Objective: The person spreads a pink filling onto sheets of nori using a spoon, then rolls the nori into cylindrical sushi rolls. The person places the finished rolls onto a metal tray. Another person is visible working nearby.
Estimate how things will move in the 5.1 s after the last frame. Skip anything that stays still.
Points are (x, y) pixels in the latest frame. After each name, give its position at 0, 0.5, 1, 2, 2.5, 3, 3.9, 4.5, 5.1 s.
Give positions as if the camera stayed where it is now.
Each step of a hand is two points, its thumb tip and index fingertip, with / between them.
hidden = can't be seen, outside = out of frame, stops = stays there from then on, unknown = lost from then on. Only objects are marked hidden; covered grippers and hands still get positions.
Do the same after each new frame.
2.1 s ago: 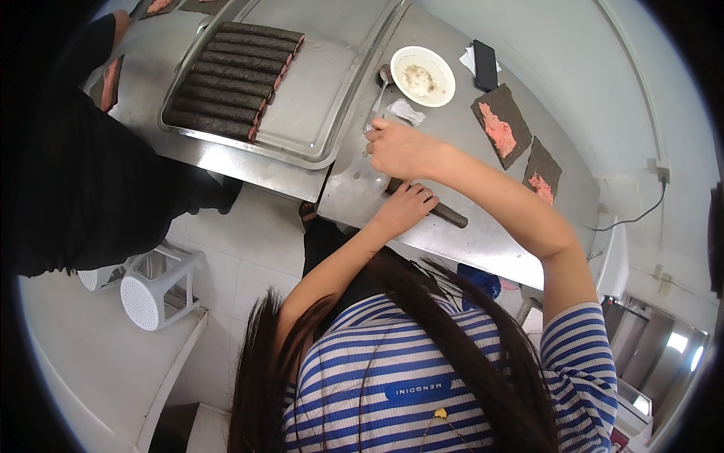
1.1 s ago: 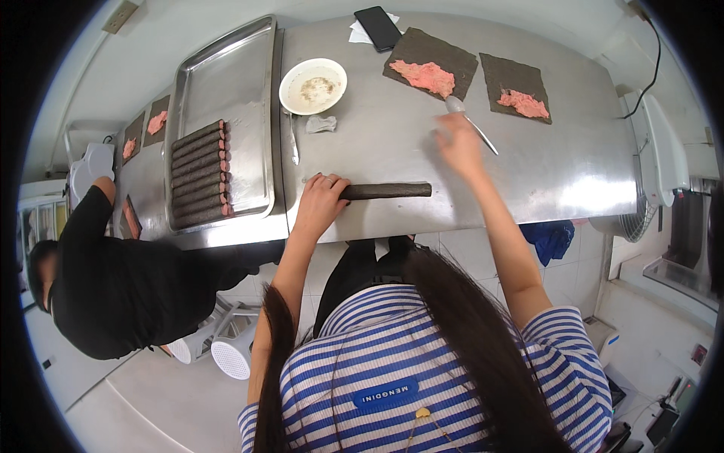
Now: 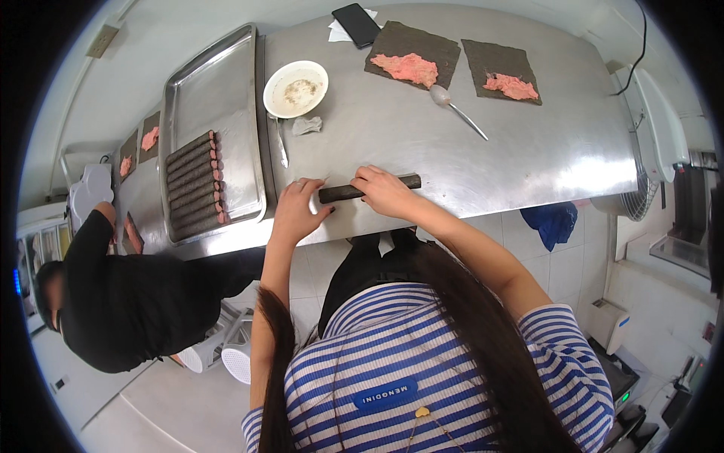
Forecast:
nori roll: (366, 189) (358, 198) (359, 199) (352, 229) (227, 153) (198, 136) (200, 142) (195, 140) (187, 139)
left hand: (328, 209)/(323, 185) (329, 214)/(328, 200) (330, 219)/(326, 203) (340, 250)/(337, 234) (215, 168)/(221, 155) (189, 147)/(195, 135) (180, 150)/(190, 145) (177, 141)/(187, 135) (377, 115)/(384, 109)
right hand: (366, 196)/(356, 187) (373, 196)/(367, 192) (378, 204)/(367, 191) (382, 222)/(364, 213) (257, 148)/(247, 139) (213, 133)/(208, 127) (221, 129)/(218, 128) (219, 123)/(216, 118) (465, 128)/(466, 118)

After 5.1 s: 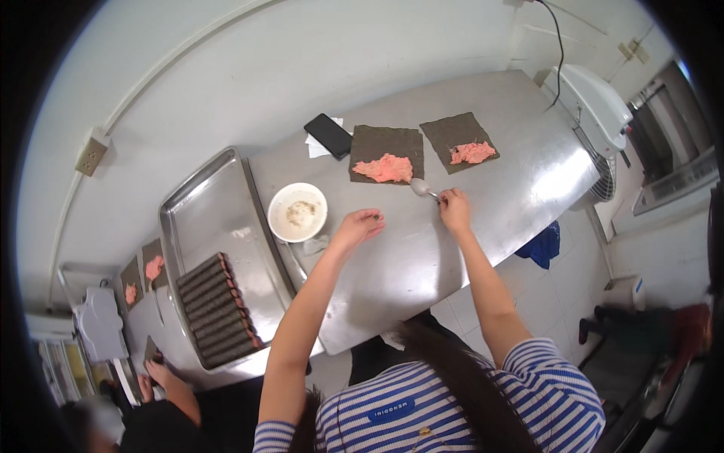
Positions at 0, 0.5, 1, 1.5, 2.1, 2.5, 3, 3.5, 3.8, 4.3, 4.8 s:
metal spoon: (430, 193) (472, 201) (436, 188) (388, 254) (363, 252) (378, 263) (380, 267) (364, 239) (376, 260) (382, 248) (365, 239)
nori sheet with pink filling: (387, 155) (384, 157) (401, 200) (389, 260) (388, 261) (387, 262) (389, 260) stops
left hand: (373, 220)/(376, 211) (386, 180)/(384, 181) (382, 223)/(380, 222) (374, 297)/(365, 289) (379, 300)/(372, 289) (382, 305)/(373, 292) (383, 304)/(373, 293) (378, 299)/(362, 284) (367, 288)/(358, 274) (355, 278)/(346, 263) (343, 269)/(338, 254)
right hand: (443, 203)/(442, 194) (480, 212)/(480, 208) (445, 202)/(441, 197) (409, 242)/(396, 242) (381, 242)/(371, 241) (403, 253)/(388, 250) (399, 261)/(388, 257) (383, 239)/(382, 236) (395, 260)/(389, 255) (404, 241)/(392, 240) (384, 226)/(372, 230)

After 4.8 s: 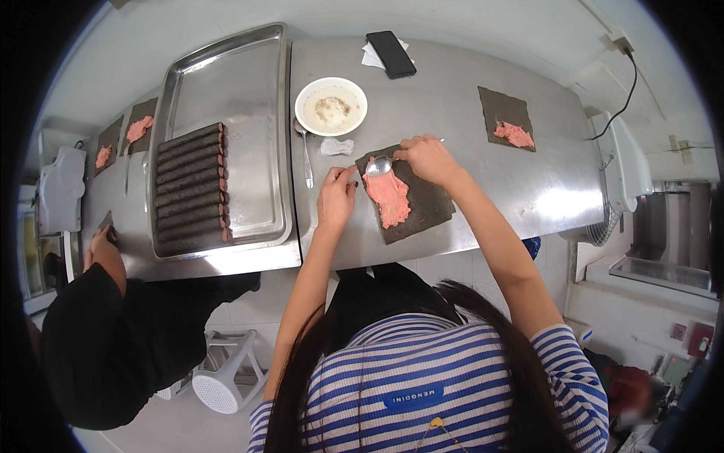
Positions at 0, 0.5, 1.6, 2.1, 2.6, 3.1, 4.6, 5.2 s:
metal spoon: (389, 162) (392, 163) (390, 161) (395, 153) (384, 151) (386, 155) (399, 159) (402, 204)
right hand: (414, 158)/(398, 157) (414, 169)/(407, 159) (404, 176)/(407, 173) (413, 155)/(412, 156) (406, 150)/(406, 150) (404, 162)/(406, 161) (424, 164)/(420, 162) (425, 207)/(422, 207)

